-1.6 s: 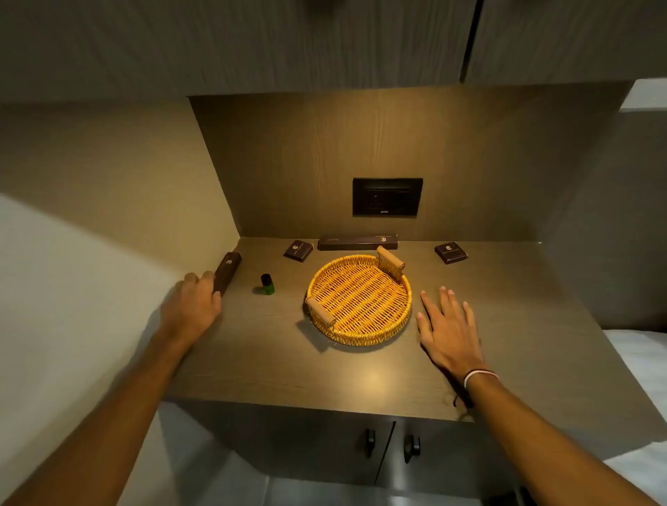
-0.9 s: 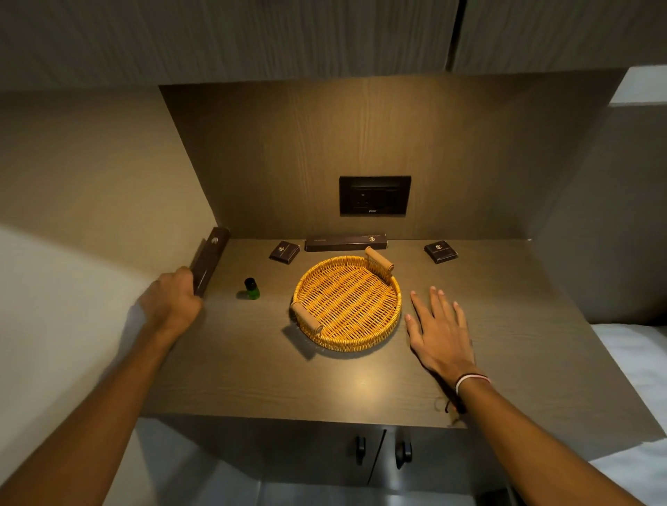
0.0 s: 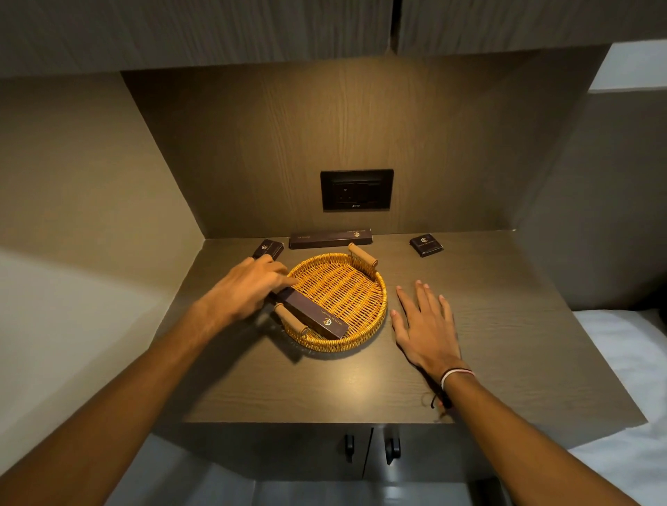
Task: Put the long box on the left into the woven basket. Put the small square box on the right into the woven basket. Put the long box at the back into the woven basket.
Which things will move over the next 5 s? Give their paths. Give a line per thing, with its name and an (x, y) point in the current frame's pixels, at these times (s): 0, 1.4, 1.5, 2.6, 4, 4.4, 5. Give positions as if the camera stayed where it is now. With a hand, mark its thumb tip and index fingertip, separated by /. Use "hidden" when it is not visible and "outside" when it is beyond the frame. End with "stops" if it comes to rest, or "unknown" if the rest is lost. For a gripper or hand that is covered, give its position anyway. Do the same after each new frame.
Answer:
small square dark brown box: (425, 245) (412, 239) (404, 230) (360, 317) stops
long dark brown box: (330, 239) (330, 239) (330, 239) (330, 239) (319, 248) (314, 229) (296, 224)
left hand: (273, 296)/(300, 275) (253, 333)/(219, 303) stops
right hand: (396, 310)/(402, 285) (408, 246)/(417, 240) (393, 235)/(403, 226) (346, 321)/(344, 290) (323, 250)/(320, 236) (314, 228)/(316, 209) (293, 224)/(295, 198)

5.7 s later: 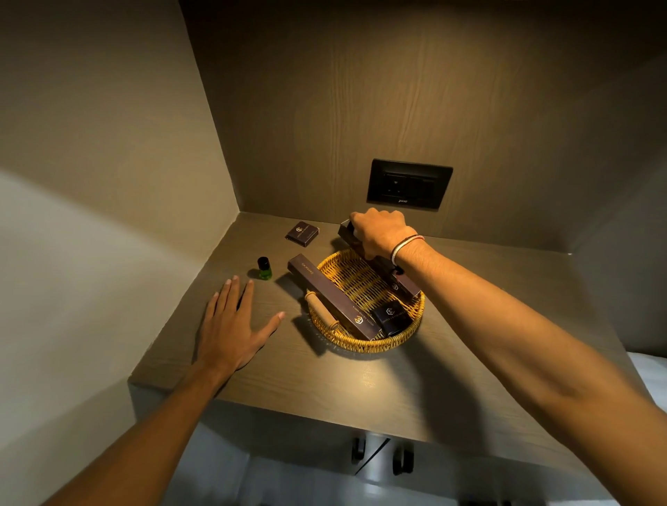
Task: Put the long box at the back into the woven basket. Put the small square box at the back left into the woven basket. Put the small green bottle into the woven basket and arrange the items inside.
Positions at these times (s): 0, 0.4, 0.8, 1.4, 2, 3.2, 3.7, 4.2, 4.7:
small square dark brown box: (302, 233) (302, 233) (296, 235) (295, 236) (362, 266) (374, 296) stops
small green bottle with black cap: (265, 268) (265, 268) (265, 268) (265, 268) (265, 268) (265, 268) (326, 230) (336, 239) (354, 254)
left hand: (279, 314)/(249, 279) (278, 314)/(248, 278) (279, 314)/(248, 278) (279, 314)/(248, 278) (279, 313)/(247, 278) (274, 267)/(266, 236) (328, 229)/(328, 217) (346, 262)/(344, 248) (334, 268)/(307, 269)
right hand: (364, 250)/(357, 225) (353, 247)/(358, 220) (302, 235)/(292, 219) (298, 237)/(297, 220) (353, 279)/(349, 251) (432, 285)/(433, 265) (429, 282)/(434, 263) (428, 281)/(433, 263) (415, 226)/(411, 234)

